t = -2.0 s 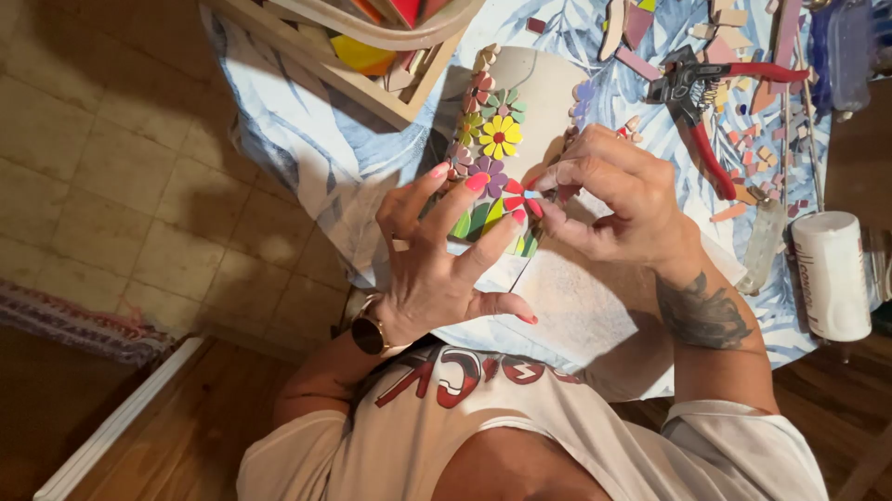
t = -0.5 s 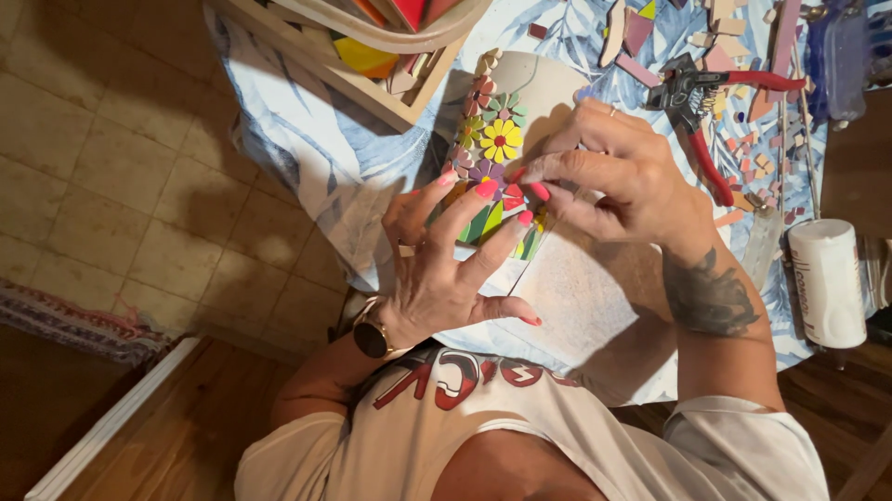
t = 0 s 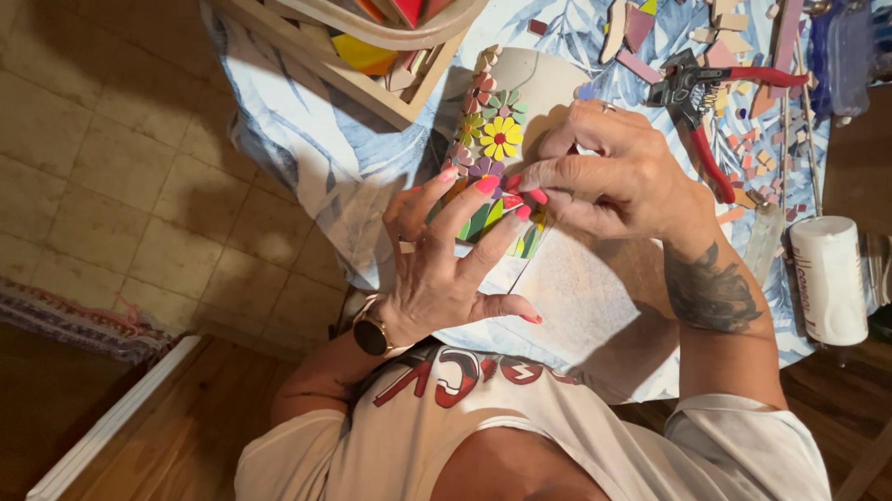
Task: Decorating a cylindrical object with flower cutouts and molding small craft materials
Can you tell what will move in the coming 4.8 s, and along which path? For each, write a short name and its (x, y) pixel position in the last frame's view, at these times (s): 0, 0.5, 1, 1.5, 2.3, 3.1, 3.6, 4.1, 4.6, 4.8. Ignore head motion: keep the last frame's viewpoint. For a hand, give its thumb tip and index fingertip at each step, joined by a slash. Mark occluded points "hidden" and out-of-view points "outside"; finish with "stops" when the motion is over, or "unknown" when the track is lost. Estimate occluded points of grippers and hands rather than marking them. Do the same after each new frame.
small red petal-shaped mosaic tile: hidden hidden hidden hidden hidden hidden hidden (623, 137) (649, 218) (596, 362)
left hand: (538, 322)/(527, 218) (537, 320)/(526, 216) (537, 320)/(525, 216) (538, 316)/(522, 217) (541, 315)/(519, 213) (476, 365)/(456, 272) (464, 361)/(451, 264) (466, 355)/(455, 262) (553, 435)/(545, 395) (591, 436)/(592, 398)
right hand: (534, 190)/(518, 187) (531, 195)/(515, 192) (549, 194)/(547, 183) (539, 199)/(543, 189) (531, 197)/(538, 188) (719, 138)/(706, 134) (672, 174)/(674, 162) (621, 140)/(642, 132) (648, 217)/(661, 198) (593, 358)/(605, 342)

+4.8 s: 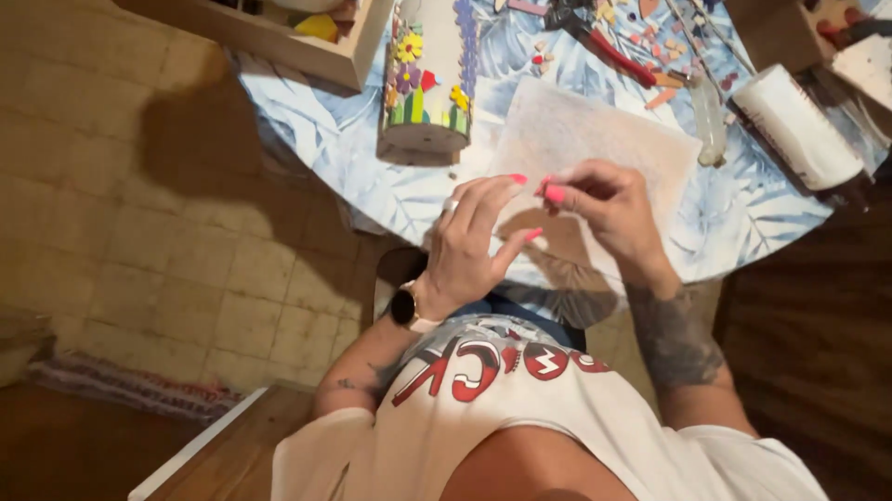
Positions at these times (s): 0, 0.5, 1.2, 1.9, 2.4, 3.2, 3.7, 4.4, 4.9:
small red petal-shaped mosaic tile: (549, 199) (551, 235) hidden hidden hidden hidden (604, 251) (598, 263) (591, 267)
left hand: (537, 225)/(520, 182) (554, 243)/(560, 224) (562, 258)/(565, 233) (557, 312)/(576, 248) (560, 311)/(578, 247) (552, 310)/(576, 246) (594, 278)/(600, 239) (595, 275)/(599, 259) (591, 278)/(600, 258)
right hand: (544, 195)/(550, 179) (552, 227)/(577, 210) (564, 237)/(560, 251) (556, 158)/(570, 178) (515, 130)/(522, 129) (600, 243)/(606, 239) (612, 245)/(609, 273) (609, 256)/(609, 293) (595, 262)/(593, 294)

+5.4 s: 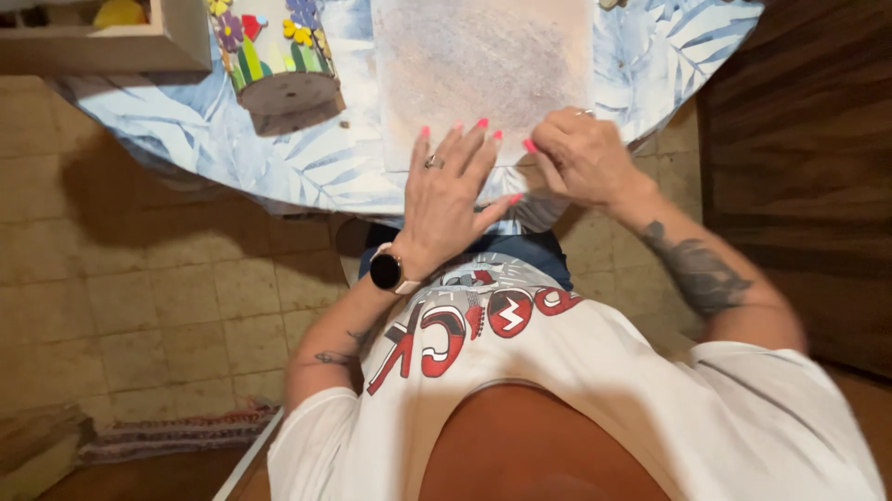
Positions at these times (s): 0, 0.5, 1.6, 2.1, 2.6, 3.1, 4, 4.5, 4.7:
left hand: (519, 194)/(499, 138) (508, 218)/(496, 150) (501, 213)/(494, 142) (516, 215)/(497, 144) (510, 171)/(505, 136) (501, 167)/(504, 142) (501, 218)/(484, 146) (500, 227)/(483, 142) (516, 233)/(511, 149)
right hand: (529, 146)/(547, 150) (403, 37)/(417, 37) (404, 43)/(419, 45) (600, 159)/(612, 151) (518, 140)/(513, 166) (519, 144)/(513, 182) (516, 136)/(527, 135) (593, 104)/(614, 109) (566, 112)/(592, 127)

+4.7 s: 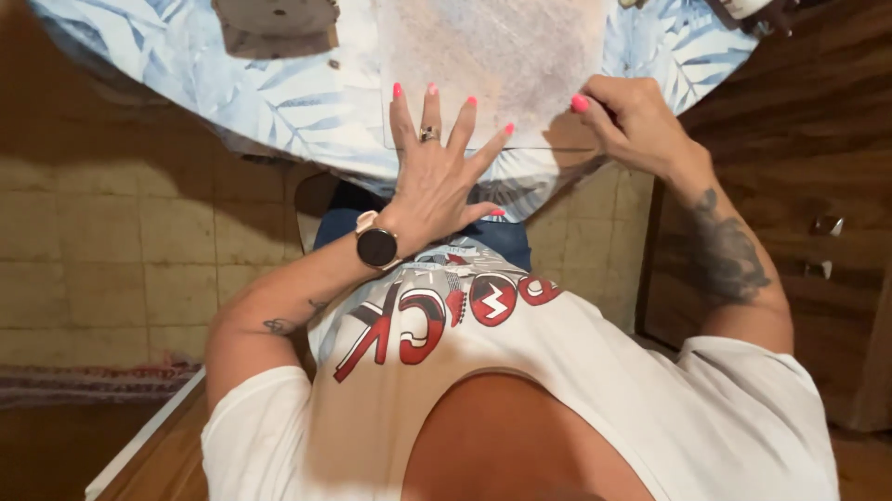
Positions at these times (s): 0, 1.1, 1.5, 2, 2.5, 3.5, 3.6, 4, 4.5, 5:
left hand: (501, 216)/(514, 127) (476, 199)/(495, 137) (477, 216)/(502, 135) (478, 214)/(500, 134) (479, 202)/(500, 132) (511, 149)/(518, 117) (509, 149)/(516, 117) (513, 150)/(513, 116) (510, 157)/(523, 120) (505, 154)/(506, 139)
right hand: (577, 99)/(598, 120) (492, 105)/(503, 102) (525, 120)/(535, 128) (469, 67)/(479, 73) unknown

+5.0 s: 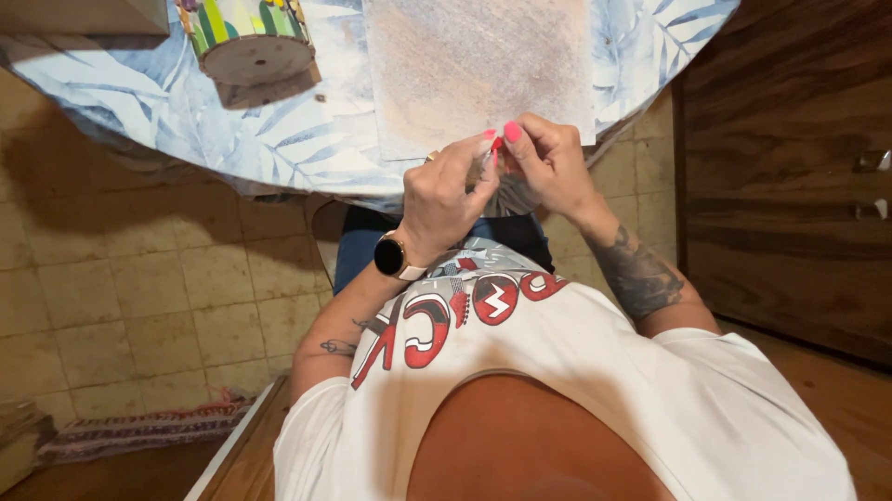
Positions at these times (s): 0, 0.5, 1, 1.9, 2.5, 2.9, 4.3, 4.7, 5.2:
small red petal-shaped mosaic tile: (498, 145) hidden hidden hidden hidden (515, 111) hidden hidden (278, 76)
left hand: (496, 157)/(493, 142) (508, 207)/(487, 153) (506, 208)/(490, 140) (501, 208)/(489, 142) (498, 210)/(490, 142) (503, 151)/(487, 97) (447, 55)/(458, 31) (390, 87)/(402, 85) (291, 94)/(278, 84)
right hand: (503, 128)/(504, 159) (458, 105)/(468, 104) (547, 113)/(553, 112) (493, 130)/(487, 108) (479, 113)/(476, 105) (521, 104)/(524, 121) (461, 65)/(453, 99) (394, 91)/(394, 67) (261, 56)/(259, 52)

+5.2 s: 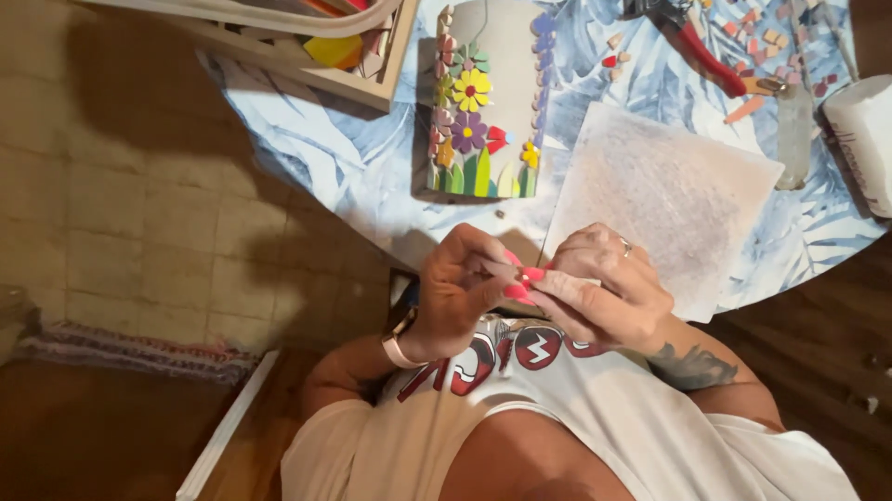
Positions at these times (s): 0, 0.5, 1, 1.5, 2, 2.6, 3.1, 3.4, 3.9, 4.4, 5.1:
small red petal-shaped mosaic tile: (521, 277) (506, 230) (518, 237) (514, 244) (509, 244) (503, 159) (503, 149) stops
left hand: (521, 288)/(502, 259) (501, 240)/(496, 227) (509, 247)/(504, 231) (499, 240)/(503, 218) (493, 240)/(498, 215) (475, 247)/(470, 176) (497, 250)/(489, 174) (507, 244)/(498, 168) (516, 242)/(505, 163) stops
right hand: (533, 284)/(534, 281) (525, 242)/(541, 211) (530, 249)/(527, 234) (520, 263)/(541, 233) (503, 251)/(524, 232) (501, 162)/(525, 150) (510, 159)/(528, 140) (521, 159)/(528, 153) (520, 153)/(527, 146) stops

